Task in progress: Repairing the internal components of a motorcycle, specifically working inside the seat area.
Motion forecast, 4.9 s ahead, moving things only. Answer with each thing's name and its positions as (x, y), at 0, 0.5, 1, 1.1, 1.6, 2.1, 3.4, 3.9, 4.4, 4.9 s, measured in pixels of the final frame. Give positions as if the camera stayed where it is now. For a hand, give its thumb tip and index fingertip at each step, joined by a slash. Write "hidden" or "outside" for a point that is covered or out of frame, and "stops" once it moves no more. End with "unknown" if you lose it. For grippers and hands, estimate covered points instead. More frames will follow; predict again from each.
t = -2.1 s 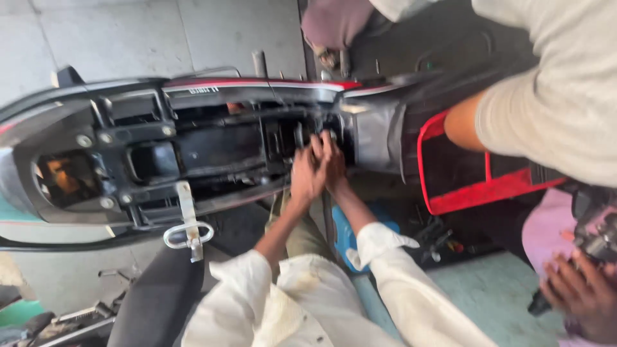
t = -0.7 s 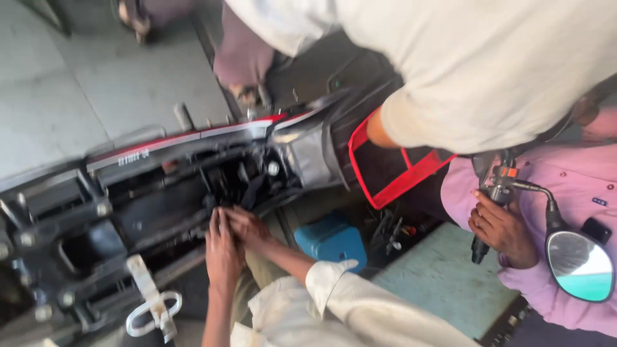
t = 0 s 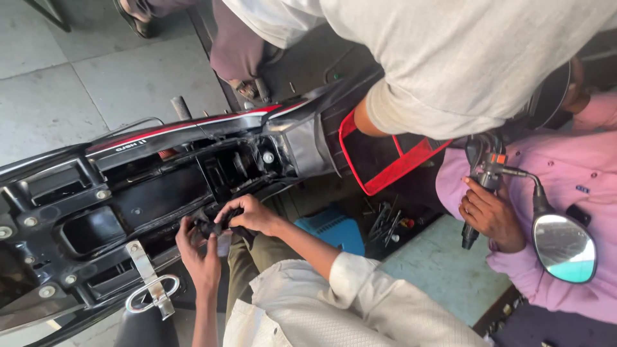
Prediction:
black cloth rag: (222, 223) (216, 210) (163, 185) (171, 186) (122, 214) (192, 183) hidden (152, 248) (152, 271) (141, 293)
left hand: (213, 236)/(191, 217) (232, 220)/(222, 211) (153, 292)/(148, 284) (142, 284)/(141, 276) (160, 272)/(152, 267) (148, 269)/(135, 261) (127, 322)/(137, 322) (170, 274)/(165, 265) (155, 298)/(141, 296) (148, 309)/(116, 318)
right hand: (231, 227)/(218, 223) (225, 213)/(225, 205) (150, 204)/(150, 186) (167, 200)/(161, 188) (151, 225)/(121, 221) (191, 214)/(188, 188) (114, 320)/(118, 307) (179, 269)/(162, 262) (162, 290)/(136, 285) (151, 292)/(133, 282)

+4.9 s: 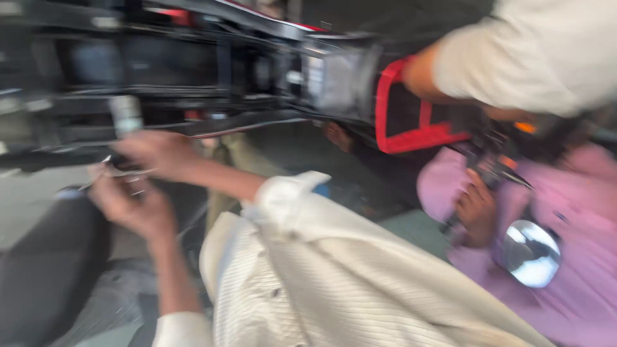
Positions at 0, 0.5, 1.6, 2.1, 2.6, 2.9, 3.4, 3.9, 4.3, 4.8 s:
black cloth rag: (121, 159) (156, 126) (156, 59) (160, 59) outside outside (114, 133) (1, 50) (60, 42) (249, 77)
left hand: (135, 172)/(101, 163) (126, 203)/(112, 196) (123, 147)/(90, 127) (122, 153)/(82, 131) (8, 118)/outside (29, 79)/outside (123, 149)/(73, 126) (41, 105)/outside (84, 84)/(56, 42) (247, 119)/(251, 86)
right hand: (131, 162)/(115, 144) (163, 155)/(165, 127) (155, 67)/(140, 45) (170, 60)/(155, 49) (39, 80)/(3, 76) (5, 91)/outside (132, 126)/(116, 120) (43, 67)/(5, 43) (80, 70)/(64, 50) (235, 97)/(237, 83)

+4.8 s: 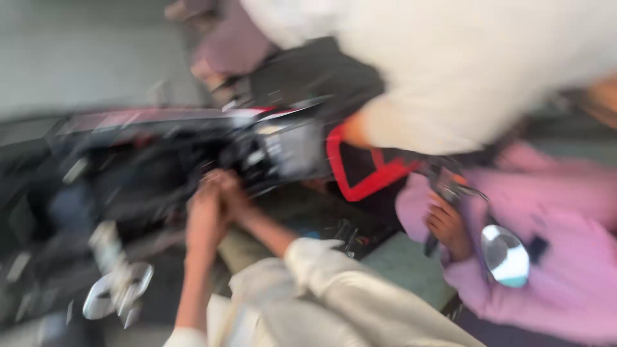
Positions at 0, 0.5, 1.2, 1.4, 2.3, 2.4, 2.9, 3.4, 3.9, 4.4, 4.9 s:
black cloth rag: (212, 172) (216, 175) (200, 170) (205, 183) (204, 193) (210, 192) (200, 214) (218, 138) (161, 152) (245, 172) (201, 156)
left hand: (220, 209)/(216, 180) (220, 198)/(215, 173) (211, 192)/(198, 163) (212, 197)/(200, 175) (220, 214)/(216, 197) (223, 218)/(218, 196) (223, 220)/(228, 193) (229, 144)/(232, 127) (171, 165)/(177, 149) (236, 175)/(243, 161) (213, 179)/(198, 154)
right hand: (204, 192)/(203, 179) (215, 197)/(212, 189) (194, 172)/(190, 169) (209, 189)/(200, 181) (204, 201)/(197, 193) (205, 193)/(201, 192) (221, 214)/(212, 198) (247, 171)/(247, 146) (250, 184)/(246, 164) (245, 180)/(262, 152) (205, 147)/(198, 131)

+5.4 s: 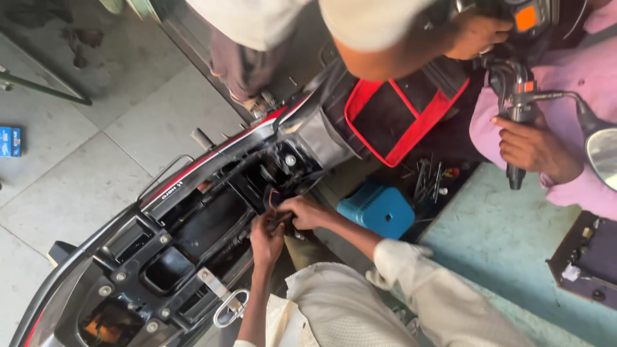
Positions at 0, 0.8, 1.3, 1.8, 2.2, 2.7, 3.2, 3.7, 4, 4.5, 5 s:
black cloth rag: (276, 210) (249, 184) (250, 178) (252, 190) (244, 191) (258, 191) (217, 183) (261, 209) (264, 210) (277, 212) (298, 220)
left hand: (282, 225)/(272, 211) (262, 216)/(253, 204) (251, 207)/(241, 183) (253, 203)/(245, 188) (245, 201)/(236, 186) (261, 210)/(253, 193) (224, 192)/(204, 169) (261, 217)/(252, 197) (262, 219)/(252, 200) (271, 218)/(264, 198) (285, 213)/(281, 188)
right hand: (300, 223)/(285, 221) (259, 184)/(246, 172) (256, 198)/(244, 182) (256, 205)/(247, 195) (246, 200)/(239, 190) (262, 208)/(256, 199) (219, 198)/(211, 178) (515, 82)/(536, 58) (505, 52)/(536, 24) (509, 55)/(511, 54) (309, 235)/(298, 192)

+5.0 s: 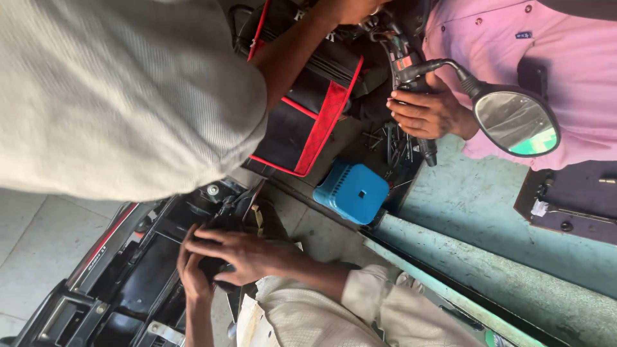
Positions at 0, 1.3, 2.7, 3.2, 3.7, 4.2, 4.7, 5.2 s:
black cloth rag: (210, 262) (185, 266) (124, 248) (194, 244) (152, 234) (184, 243) stops
left hand: (202, 254)/(194, 228) (186, 263)/(176, 250) (132, 266)/(109, 252) (201, 263)/(194, 249) (160, 250)/(146, 238) (181, 260)/(177, 249) stops
right hand: (217, 279)/(189, 242) (186, 272)/(171, 261) (132, 257)/(128, 248) (209, 254)/(202, 246) (160, 238)/(145, 225) (195, 246)/(181, 233) stops

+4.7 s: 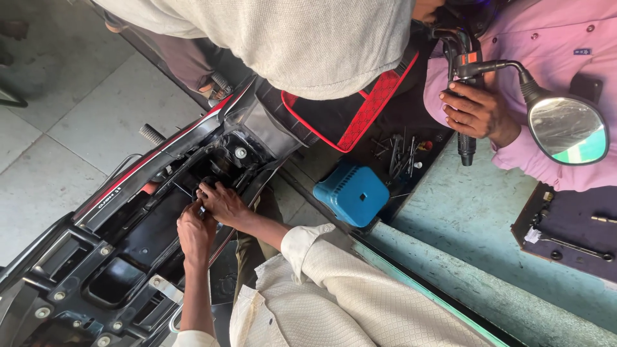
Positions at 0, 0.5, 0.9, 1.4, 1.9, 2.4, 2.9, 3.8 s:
black cloth rag: (205, 196) (205, 196) (206, 196) (205, 196) (205, 197) (205, 198) (210, 202) (216, 215)
left hand: (205, 211)/(202, 200) (207, 216)/(203, 201) (208, 216)/(203, 200) (206, 218)/(202, 201) (205, 219)/(202, 202) (205, 220)/(202, 203) (210, 216)/(210, 207) (236, 238)/(227, 235)
right hand: (208, 205)/(199, 189) (210, 206)/(200, 190) (209, 204)/(199, 189) (210, 204)/(200, 191) (210, 206)/(199, 193) (210, 204)/(198, 191) (219, 218)/(205, 196) (230, 230)/(209, 207)

